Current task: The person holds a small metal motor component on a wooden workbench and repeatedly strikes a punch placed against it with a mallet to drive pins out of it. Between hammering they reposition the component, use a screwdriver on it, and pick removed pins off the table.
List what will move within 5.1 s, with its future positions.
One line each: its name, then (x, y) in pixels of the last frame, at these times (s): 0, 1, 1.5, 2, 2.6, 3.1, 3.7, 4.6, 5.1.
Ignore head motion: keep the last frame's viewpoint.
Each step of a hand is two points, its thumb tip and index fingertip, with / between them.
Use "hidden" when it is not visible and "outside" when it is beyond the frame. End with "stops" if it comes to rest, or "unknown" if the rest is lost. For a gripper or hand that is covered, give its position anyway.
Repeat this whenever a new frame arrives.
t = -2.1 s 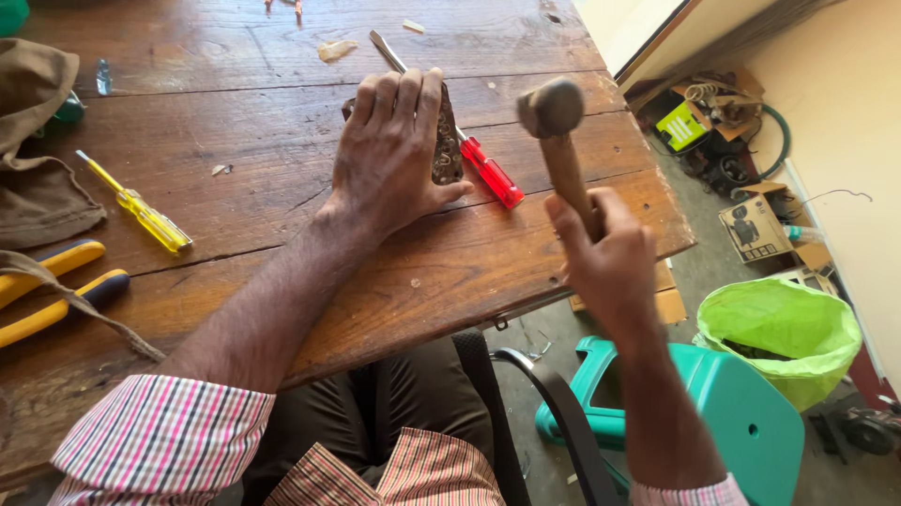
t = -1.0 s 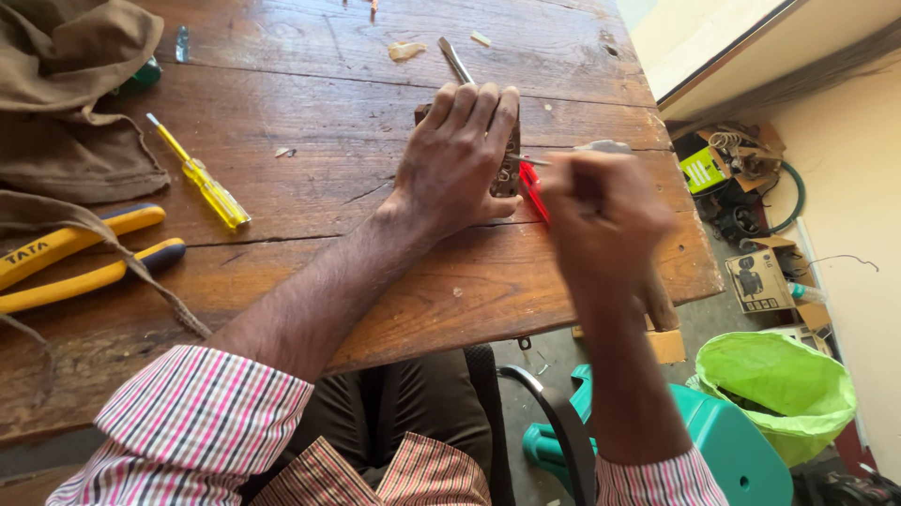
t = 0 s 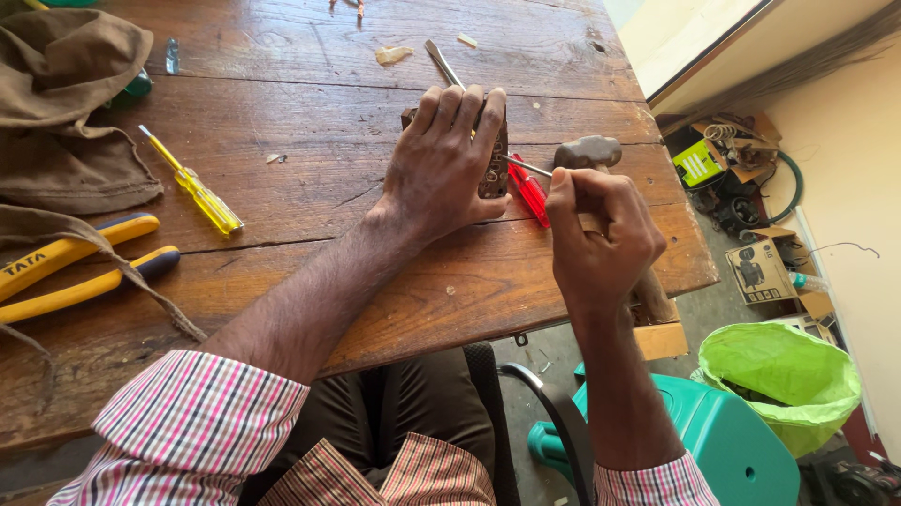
wooden-handled hammer: (619, 225) (619, 225) (666, 186) (650, 198) (687, 214) (613, 205) (662, 228) (604, 211) (562, 206)
dark metal motor component: (460, 146) (470, 136) (460, 130) (459, 131) (464, 125) (461, 127) stops
long steel nail punch: (529, 166) (540, 148) (539, 143) (533, 142) (515, 143) stops
left hand: (506, 202)/(492, 90) (535, 160)/(553, 108) (520, 147)/(537, 104) (508, 141)/(531, 100) (507, 198)/(503, 64) (505, 189)/(488, 70) stops
right hand: (565, 169)/(573, 175) (628, 175)/(647, 168) (663, 204)/(640, 220) (638, 229)/(622, 246) (673, 246)/(650, 260) (615, 248)/(605, 271) (615, 247)/(606, 252) (589, 235)/(586, 242) (554, 233)/(562, 244)

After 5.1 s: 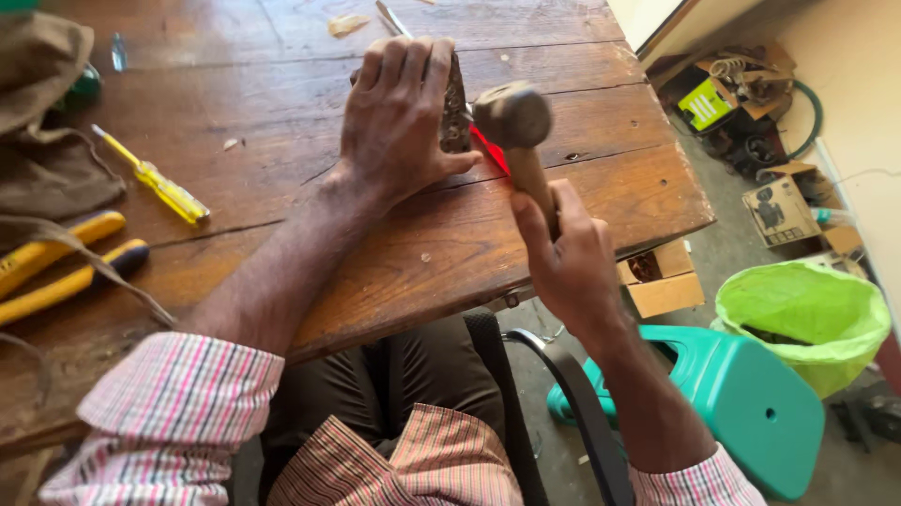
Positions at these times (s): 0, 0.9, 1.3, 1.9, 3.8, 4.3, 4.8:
wooden-handled hammer: (527, 171) (598, 158) (598, 182) stops
dark metal motor component: (417, 101) (419, 105) (428, 109) (434, 110) hidden (419, 103) (427, 110)
long steel nail punch: (475, 113) (475, 113) (475, 113) (547, 125) hidden (474, 132) (470, 135)
right hand: (517, 200)/(529, 209) (589, 171)/(626, 164) (487, 138)/(501, 109) (571, 137)/(591, 137) (693, 210)/(672, 191) (503, 147)/(500, 134) (487, 141)/(485, 127)

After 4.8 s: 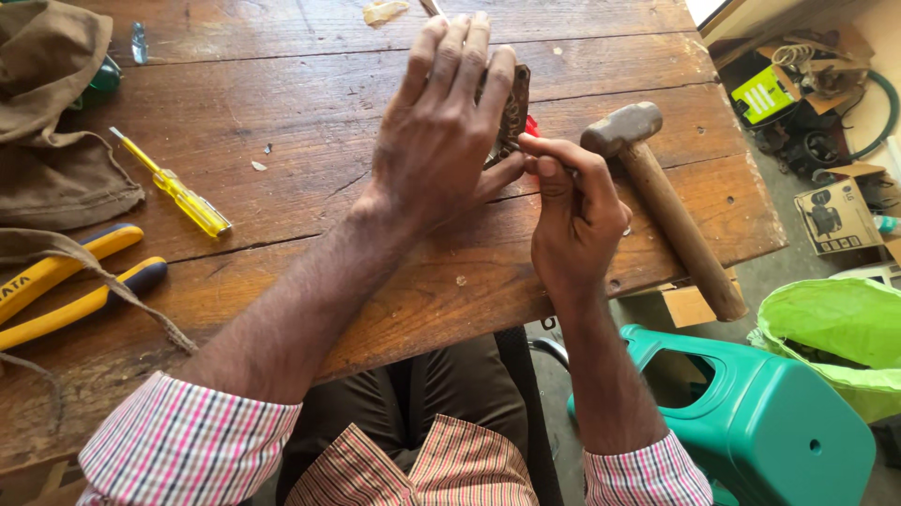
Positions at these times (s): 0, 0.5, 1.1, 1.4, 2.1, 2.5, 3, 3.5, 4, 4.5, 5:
wooden-handled hammer: (659, 198) (659, 198) (659, 198) (654, 183) (704, 205) (613, 241) (573, 251) (576, 244) (615, 250) (655, 249) (574, 248)
dark metal motor component: (472, 112) (467, 121) (455, 107) (452, 107) (455, 111) (457, 108) (457, 110) (458, 113) (455, 114) (457, 114) (452, 106)
long steel nail punch: (524, 148) (534, 148) (551, 131) (550, 137) (553, 138) (550, 141) (544, 146) stops
left hand: (533, 153)/(495, 44) (539, 143)/(529, 53) (516, 131)/(510, 120) (516, 124)/(509, 121) (515, 130)/(505, 123) (518, 179)/(531, 41) (514, 173)/(538, 20) (517, 164)/(527, 24) (508, 167)/(529, 25) (509, 162)/(526, 25) (513, 165)/(535, 82)
right hand: (544, 157)/(541, 139) (555, 150)/(557, 131) (636, 150)/(666, 132) (630, 181)/(660, 180) (703, 235)/(646, 240) (621, 238)/(586, 251) (588, 253)/(553, 263) (606, 238)/(554, 252) (640, 248)/(588, 261) (676, 270)/(617, 263) (605, 238)/(549, 257)

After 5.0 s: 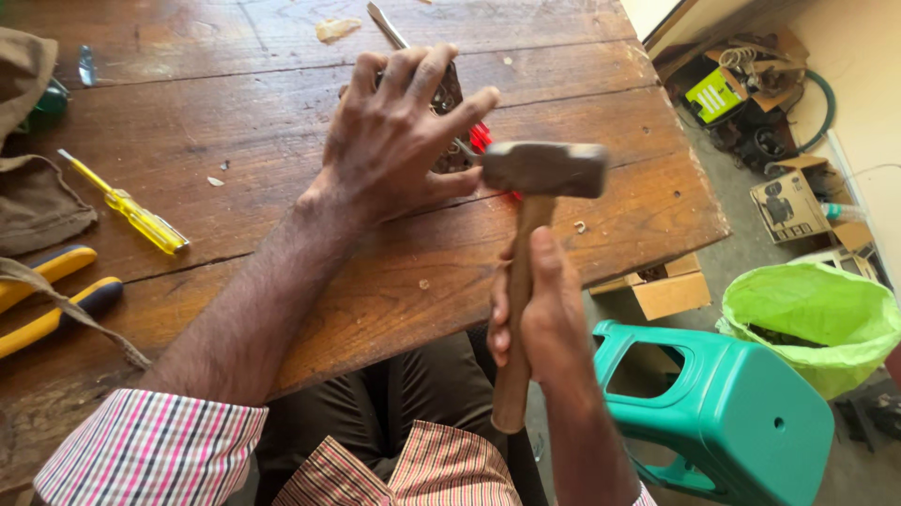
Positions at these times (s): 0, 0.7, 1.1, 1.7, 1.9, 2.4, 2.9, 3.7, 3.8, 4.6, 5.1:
wooden-handled hammer: (531, 246) (539, 235) (517, 235) (515, 247) (570, 215) (607, 178) (609, 205) (609, 205) (609, 205) (611, 177) (608, 271)
long steel nail punch: (466, 152) hidden hidden hidden hidden hidden (469, 163) (471, 154) (470, 156) (486, 154) (485, 151)
left hand: (471, 170)/(485, 91) (484, 141)/(483, 90) (472, 140)/(483, 89) (481, 152)/(481, 83) (487, 157)/(478, 67) (450, 197)/(459, 38) (453, 195)/(459, 43) (478, 171)/(455, 60) (480, 167)/(459, 67) (464, 138)/(470, 125) (469, 144)/(466, 125)
right hand: (557, 234)/(509, 256) (543, 247)/(529, 246) (513, 256)/(515, 251) (508, 251)/(505, 263) (554, 229)/(562, 242) (566, 150)/(583, 126) (524, 155)/(536, 157) (505, 153)/(518, 152) (501, 155)/(515, 156) (597, 182)/(625, 181) (566, 298)/(585, 293)

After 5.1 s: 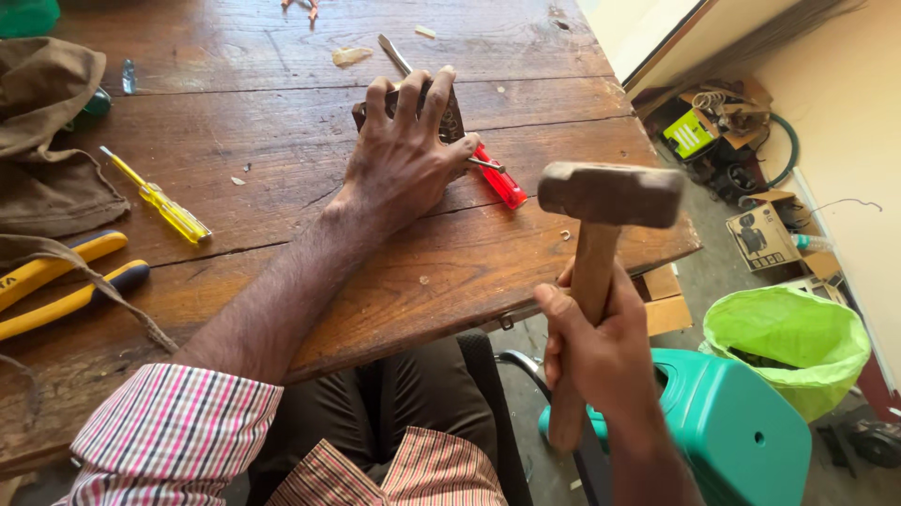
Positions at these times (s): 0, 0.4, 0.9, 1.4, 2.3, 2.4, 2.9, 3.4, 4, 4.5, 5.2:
wooden-handled hammer: (593, 267) (540, 252) (535, 255) (591, 260) (633, 261) (632, 269) (639, 248) (571, 263) (549, 269) (549, 253) (579, 273)
long steel nail punch: (483, 163) (479, 160) (476, 164) (478, 171) (492, 158) (491, 165) (504, 168) (483, 178) (448, 176) (475, 162) (473, 155)
left hand: (467, 158)/(466, 141) (467, 156)/(466, 134) (470, 159)/(468, 132) (465, 151)/(464, 140) (464, 153)/(463, 138) (462, 153)/(462, 139) (462, 154)/(468, 135) (469, 162)/(465, 139) (468, 159)/(463, 130) (472, 158)/(452, 131) (461, 146)/(445, 130)
right hand: (556, 290)/(572, 288) (513, 271)/(536, 261) (512, 281)/(535, 270) (543, 291)/(566, 287) (558, 279)/(583, 279) (546, 277)/(566, 287) (567, 269)/(591, 262) (535, 284)/(556, 280) (513, 288)/(533, 277) (523, 270)/(547, 259) (527, 262)/(543, 266)

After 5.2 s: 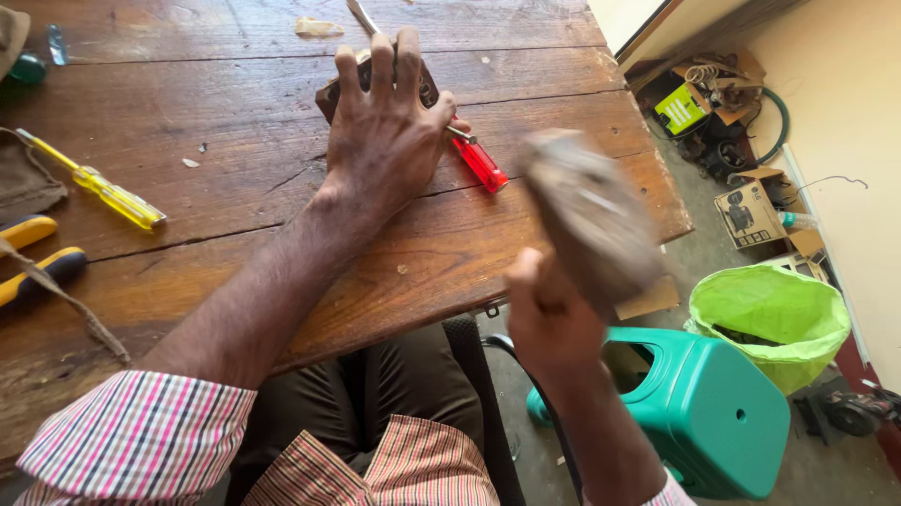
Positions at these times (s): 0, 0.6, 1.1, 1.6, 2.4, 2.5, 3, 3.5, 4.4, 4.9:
wooden-handled hammer: (570, 260) (548, 219) (602, 201) (668, 223) (590, 226) (596, 231) (671, 236) (636, 231) (643, 198) (598, 153)
long steel nail punch: (459, 134) (460, 123) (463, 130) (467, 122) (447, 132) (450, 127) (461, 123) (472, 119) (473, 120) (460, 114)
left hand: (446, 123)/(430, 107) (444, 121)/(432, 105) (443, 123)/(433, 106) (447, 123)/(436, 109) (449, 129)/(448, 94) (455, 127)/(457, 88) (461, 121)/(448, 101) (454, 120)/(447, 101) (447, 116)/(439, 104) (449, 130)/(452, 54)
right hand: (516, 249)/(532, 253) (527, 256)/(547, 255) (539, 240)/(555, 245) (552, 232)/(570, 230) (538, 263)/(555, 257) (538, 266)/(557, 260) (553, 250)/(575, 247) (534, 238)/(558, 268) (548, 212)/(572, 223) (577, 182)/(601, 179)

